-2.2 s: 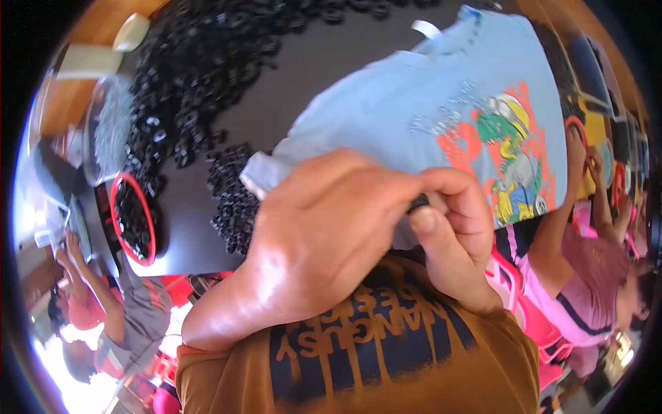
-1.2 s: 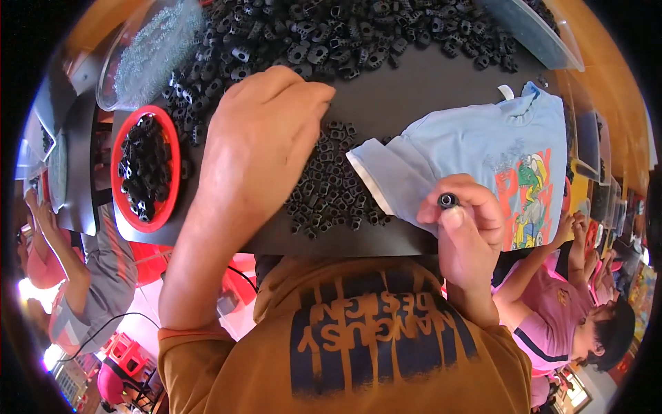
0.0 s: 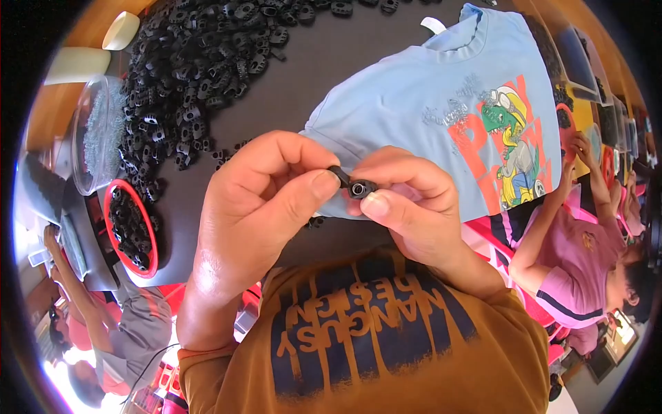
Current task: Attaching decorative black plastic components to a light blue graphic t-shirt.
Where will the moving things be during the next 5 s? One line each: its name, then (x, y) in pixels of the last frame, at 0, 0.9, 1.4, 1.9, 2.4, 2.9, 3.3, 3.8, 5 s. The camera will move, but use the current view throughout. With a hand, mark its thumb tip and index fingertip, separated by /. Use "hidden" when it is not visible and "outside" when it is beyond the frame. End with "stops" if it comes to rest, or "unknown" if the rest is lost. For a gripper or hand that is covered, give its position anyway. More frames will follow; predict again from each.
black plastic cord lock body: (361, 189) (349, 201) (347, 196) (343, 200) (355, 195) (350, 187) (359, 188) (426, 54) hidden
small black plastic plunger: (338, 175) (334, 193) (332, 186) (331, 195) (346, 191) hidden hidden hidden hidden
left hand: (329, 181)/(328, 164) (321, 200)/(322, 192) (321, 194)/(328, 183) (310, 203)/(321, 192) (338, 208)/(351, 167) (341, 202)/(350, 161) (347, 197)/(360, 166) (374, 28)/(362, 27) (405, 8)/(404, 1)
right hand: (370, 209)/(357, 179) (351, 214)/(347, 197) (350, 211)/(344, 194) (347, 212)/(343, 200) (360, 203)/(355, 193) (359, 202)/(355, 190) (362, 200)/(353, 185) (394, 185)/(378, 124) (361, 219)/(345, 201)

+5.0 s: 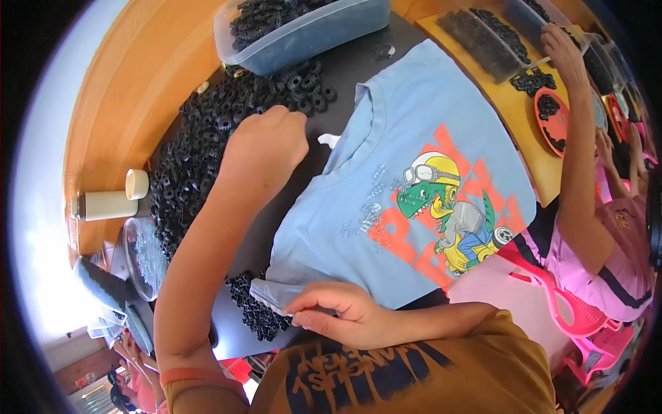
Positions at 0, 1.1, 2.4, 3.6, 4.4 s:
left hand: (300, 133)/(297, 126) (217, 265)/(204, 245) (242, 284)/(236, 279) (239, 263)/(257, 250) (339, 237)/(343, 221)
right hand: (301, 319)/(289, 309) (312, 311)/(296, 305) (309, 309)/(290, 296) (308, 308)/(292, 289) (303, 336)/(292, 322)

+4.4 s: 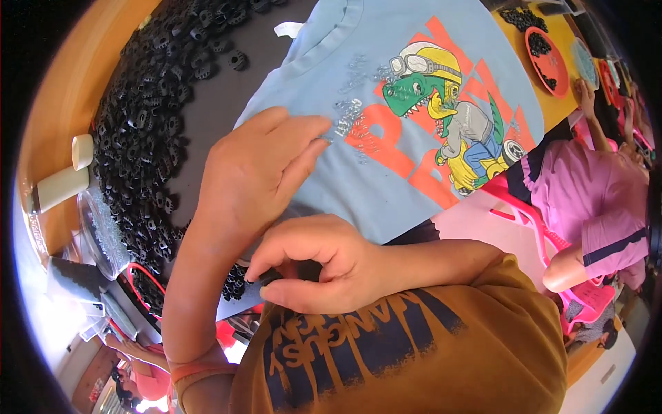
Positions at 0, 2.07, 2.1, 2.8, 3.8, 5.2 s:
black plastic cord lock body: hidden (303, 201) (298, 209) (253, 242) (246, 280) (217, 304)
small metal spring: hidden (244, 248) (244, 250) (255, 288) (235, 285) (215, 305)
left hand: (310, 152)/(314, 131) (236, 255)/(236, 248) (236, 257)/(237, 251) (248, 291)/(242, 287) (238, 286)/(222, 284) (214, 313)/(152, 295)
right hand: (274, 295)/(256, 278) (296, 207)/(267, 177) (292, 220)/(262, 185) (259, 236)/(243, 217) (262, 291)/(235, 269) (229, 312)/(209, 293)

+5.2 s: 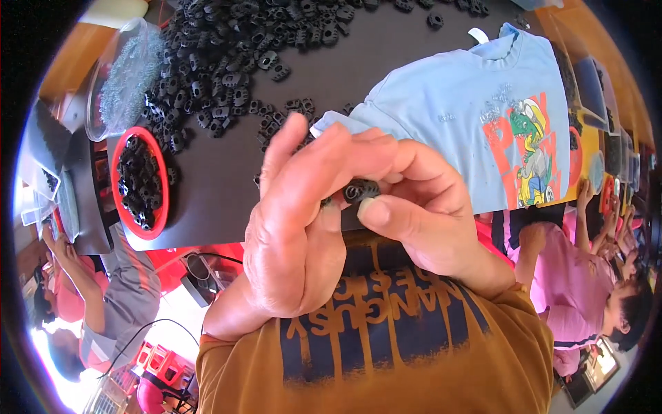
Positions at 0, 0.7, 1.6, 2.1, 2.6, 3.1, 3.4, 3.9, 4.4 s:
black plastic cord lock body: (360, 191) (374, 177) (388, 179) (395, 197) (397, 184) (421, 171) (422, 168) (427, 162) hidden
small metal spring: (353, 193) (369, 175) hidden hidden hidden hidden hidden hidden hidden
small black plastic plunger: hidden (330, 179) (357, 180) (376, 196) (376, 176) (410, 166) hidden hidden hidden
left hand: (325, 207)/(315, 110) (329, 186)/(334, 158) (342, 190)/(361, 160) (350, 200)/(368, 178) (360, 186)/(368, 152) (400, 186)/(418, 137) (396, 180)/(421, 143) (405, 170)/(438, 134) unknown
right hand: (374, 208)/(360, 171) (383, 195)/(365, 163) (391, 194)/(384, 166) (399, 206)/(398, 189) (402, 199)/(399, 179) (436, 186)/(422, 162) (435, 180)/(419, 161) (448, 169)/(426, 169) (424, 181)/(419, 165)

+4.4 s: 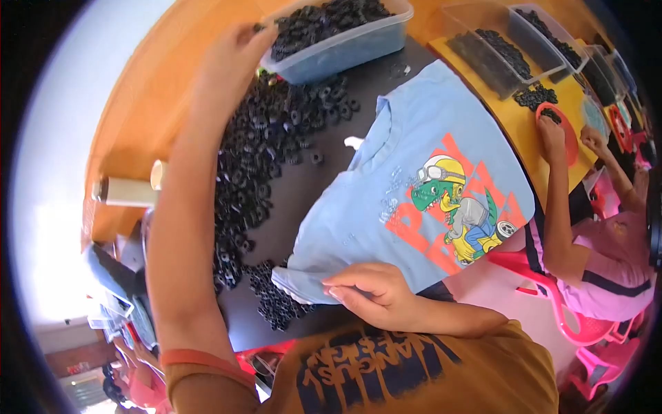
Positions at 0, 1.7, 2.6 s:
left hand: (274, 38)/(264, 38) (248, 310)/(237, 305) (251, 313)/(236, 302)
right hand: (339, 292)/(329, 284) (375, 298)/(374, 297) (365, 286)/(294, 342)

